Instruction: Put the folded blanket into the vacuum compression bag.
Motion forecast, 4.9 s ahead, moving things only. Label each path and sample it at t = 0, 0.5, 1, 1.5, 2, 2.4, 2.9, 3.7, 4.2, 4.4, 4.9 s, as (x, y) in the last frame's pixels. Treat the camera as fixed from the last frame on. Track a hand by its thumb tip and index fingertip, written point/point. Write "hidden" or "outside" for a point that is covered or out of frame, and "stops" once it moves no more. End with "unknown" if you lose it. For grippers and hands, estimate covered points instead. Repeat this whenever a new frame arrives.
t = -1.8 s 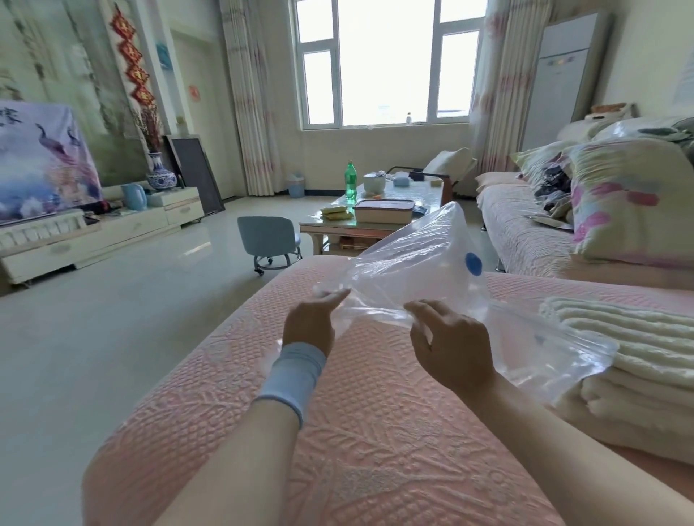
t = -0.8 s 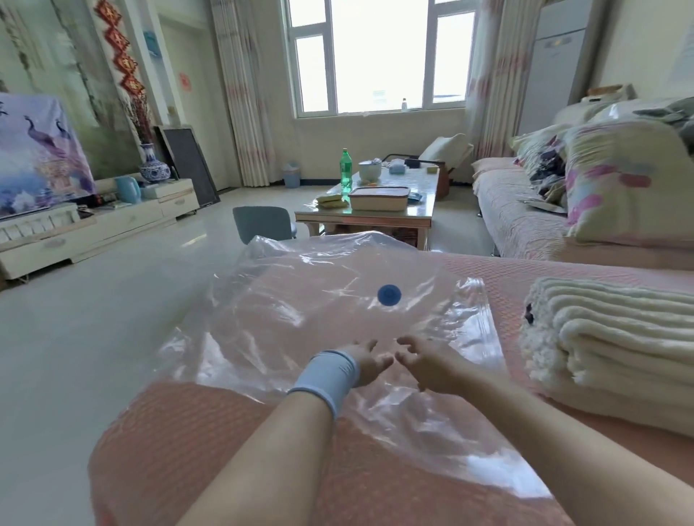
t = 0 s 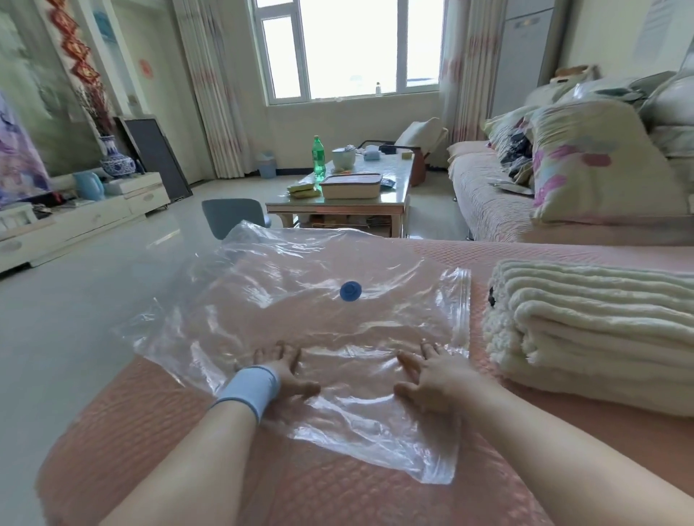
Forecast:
clear vacuum bag with blue valve: (309, 325) (304, 328) (307, 327) (305, 321) (291, 312) (277, 327) (252, 337) (261, 336) (262, 338) (260, 336) (283, 320)
left hand: (319, 388)/(295, 344) (416, 368)/(417, 343) (461, 380)/(446, 371) (423, 342)/(419, 344) (398, 287)/(418, 292) (364, 298)/(383, 290) (336, 317)/(346, 300) (375, 257)/(377, 262) (389, 286)/(400, 269) (347, 327)/(375, 310) (385, 293)/(395, 278)
right hand: (393, 384)/(399, 347) (441, 355)/(438, 337) (504, 345)/(487, 324) (447, 360)/(425, 338) (431, 375)/(418, 364) (427, 346)/(431, 335) (421, 315)/(416, 313) (426, 289)/(434, 294) (407, 298)/(402, 278) (441, 286)/(435, 286) (399, 400)/(397, 376)

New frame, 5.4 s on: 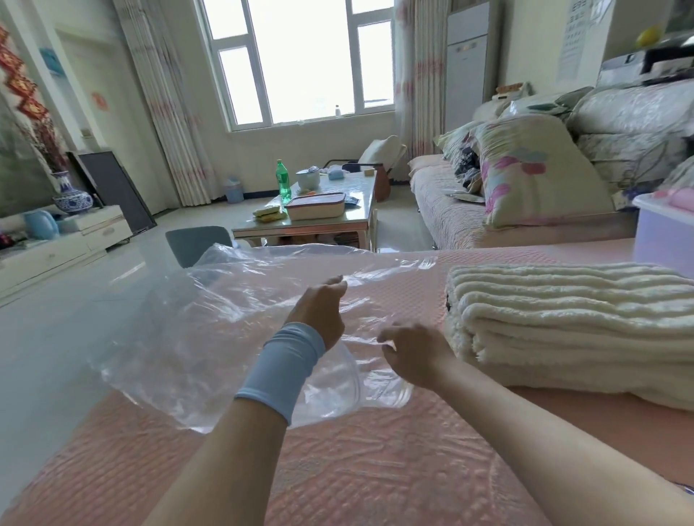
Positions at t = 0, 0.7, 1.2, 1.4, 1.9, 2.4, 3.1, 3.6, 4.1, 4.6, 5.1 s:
clear vacuum bag with blue valve: (255, 331) (284, 334) (281, 327) (284, 327) (288, 336) (290, 320) (270, 333) (245, 330) (248, 332) (253, 324) (365, 285)
folded cream ribbed blanket: (577, 328) (605, 321) (564, 322) (545, 326) (531, 332) (460, 290) (414, 309) (347, 306) (343, 305) (354, 313) (410, 328)
left hand: (326, 307)/(346, 281) (400, 304)/(415, 279) (397, 271)/(415, 242) (417, 291)/(427, 246) (436, 290)/(436, 286) (445, 268)/(450, 262) (429, 289)/(438, 277) (424, 282)/(433, 274) (407, 316)/(391, 288) (420, 362)/(416, 310) (382, 351)/(396, 306)
right hand: (383, 346)/(378, 340) (479, 332)/(483, 287) (442, 322)/(447, 301) (425, 353)/(426, 310) (519, 388)/(511, 294) (451, 304)/(441, 295) (486, 350)/(466, 303) (411, 332)/(403, 300) (433, 263)/(433, 268) (424, 305)/(421, 286) (480, 317)/(485, 300)

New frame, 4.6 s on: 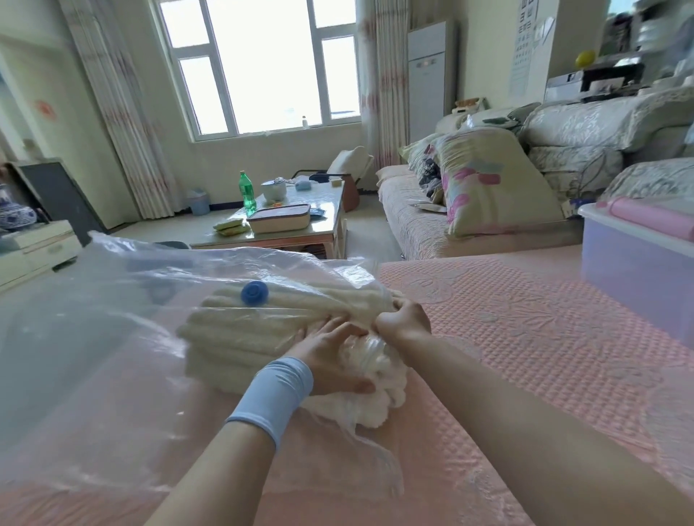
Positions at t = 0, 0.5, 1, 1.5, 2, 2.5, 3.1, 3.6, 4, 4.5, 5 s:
clear vacuum bag with blue valve: (190, 358) (314, 308) (320, 307) (346, 309) (335, 314) (338, 309) (352, 304) (353, 306) (354, 303) (361, 249) (384, 126)
folded cream ribbed blanket: (293, 345) (350, 353) (349, 352) (361, 352) (362, 346) (398, 307) (397, 305) (399, 303) (401, 305) (404, 250) (384, 130)
left hand: (373, 389)/(370, 331) (332, 379)/(349, 328) (354, 356)/(380, 306) (303, 348)/(311, 319) (284, 434)/(295, 418) (285, 424)/(292, 419) (348, 353)/(354, 314) (353, 434)/(357, 360) (354, 369)/(357, 361) (374, 268)/(382, 265) (352, 90)/(369, 103)
right hand: (380, 325)/(377, 303) (433, 337)/(438, 319) (413, 346)/(407, 327) (363, 389)/(338, 347) (348, 427)/(325, 382) (386, 355)/(379, 333) (406, 338)/(382, 303) (406, 364)/(380, 346) (388, 382)/(379, 337) (412, 288)/(400, 275) (412, 124)/(415, 124)

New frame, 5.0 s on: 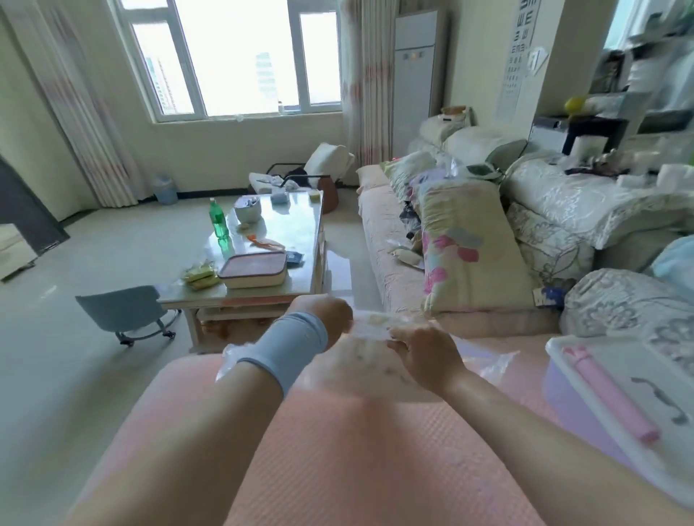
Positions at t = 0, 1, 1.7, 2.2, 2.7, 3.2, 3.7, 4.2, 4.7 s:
clear vacuum bag with blue valve: (363, 358) (331, 371) (292, 325) (266, 329) (296, 323) (293, 316) (305, 353) (305, 266) (314, 447)
folded cream ribbed blanket: (363, 363) (366, 424) (303, 368) (192, 399) (208, 385) (211, 376) (243, 400) (259, 271) (299, 391)
left hand: (330, 321)/(348, 321) (265, 151)/(271, 170) (158, 52)/(171, 72) (112, 53)/(113, 55) (159, 149)/(166, 161) (168, 214)/(173, 217) (187, 263)/(182, 266) (231, 182)/(225, 197) (286, 486)/(283, 475)
right hand: (392, 343)/(395, 350) (392, 187)/(386, 200) (221, 87)/(223, 52) (207, 92)/(207, 84) (233, 1)/outside (254, 57)/(266, 77) (300, 160)/(307, 172) (342, 136)/(334, 142) (394, 467)/(387, 471)

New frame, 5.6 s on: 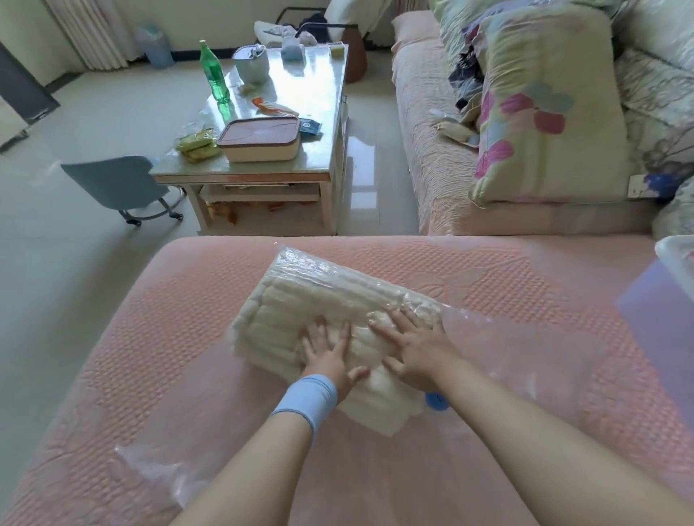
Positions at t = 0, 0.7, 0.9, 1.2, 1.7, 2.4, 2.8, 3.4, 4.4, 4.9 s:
clear vacuum bag with blue valve: (347, 407) (345, 343) (347, 343) (351, 369) (340, 339) (340, 315) stops
folded cream ribbed blanket: (336, 336) (380, 306) (377, 321) (394, 349) (392, 318) (410, 331) stops
pink hand pump: outside outside outside outside outside outside outside outside (584, 390) (581, 429)
left hand: (367, 367)/(347, 320) (390, 324)/(372, 288) (362, 362)/(359, 334) (379, 439)/(373, 398) (409, 392)/(406, 349) outside/(693, 384) outside outside (601, 449)/(604, 423) (600, 462)/(620, 446)
right hand: (382, 356)/(372, 316) (392, 343)/(398, 314) (400, 388)/(413, 341) (427, 471)/(435, 415) (431, 396)/(424, 353) outside outside outside (628, 447)/(613, 443) (606, 457)/(591, 445)

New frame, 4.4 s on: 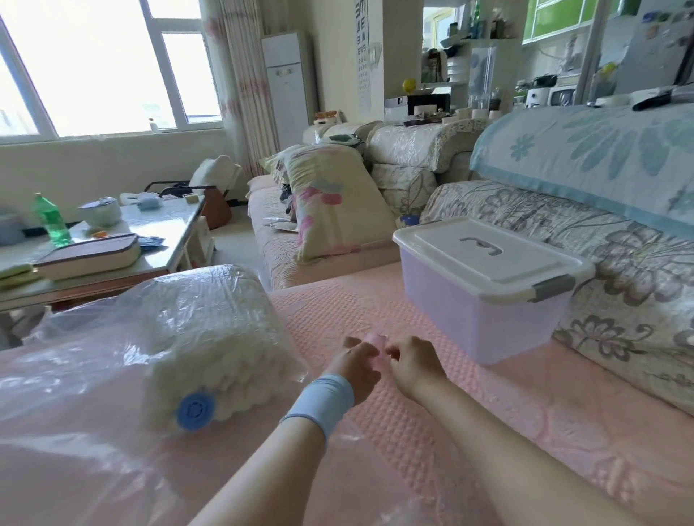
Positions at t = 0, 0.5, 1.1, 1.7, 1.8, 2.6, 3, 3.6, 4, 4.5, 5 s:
clear vacuum bag with blue valve: (146, 401) (146, 401) (153, 457) (197, 440) (194, 443) (251, 385) (242, 389) (240, 401) (225, 413) (225, 411) (232, 404)
folded cream ribbed blanket: (217, 347) (217, 347) (217, 347) (217, 347) (217, 347) (203, 346) (186, 370) stops
pink hand pump: (376, 347) (381, 380) (375, 379) stops
left hand: (376, 372)/(376, 353) (366, 373)/(378, 354) outside/(203, 467) outside outside (192, 457)/(183, 393) outside/(96, 478) outside outside outside outside
right hand: (389, 357)/(384, 364) (381, 377)/(372, 375) (250, 493)/(247, 496) outside outside (201, 405)/(220, 345) outside/(137, 460) outside outside outside outside

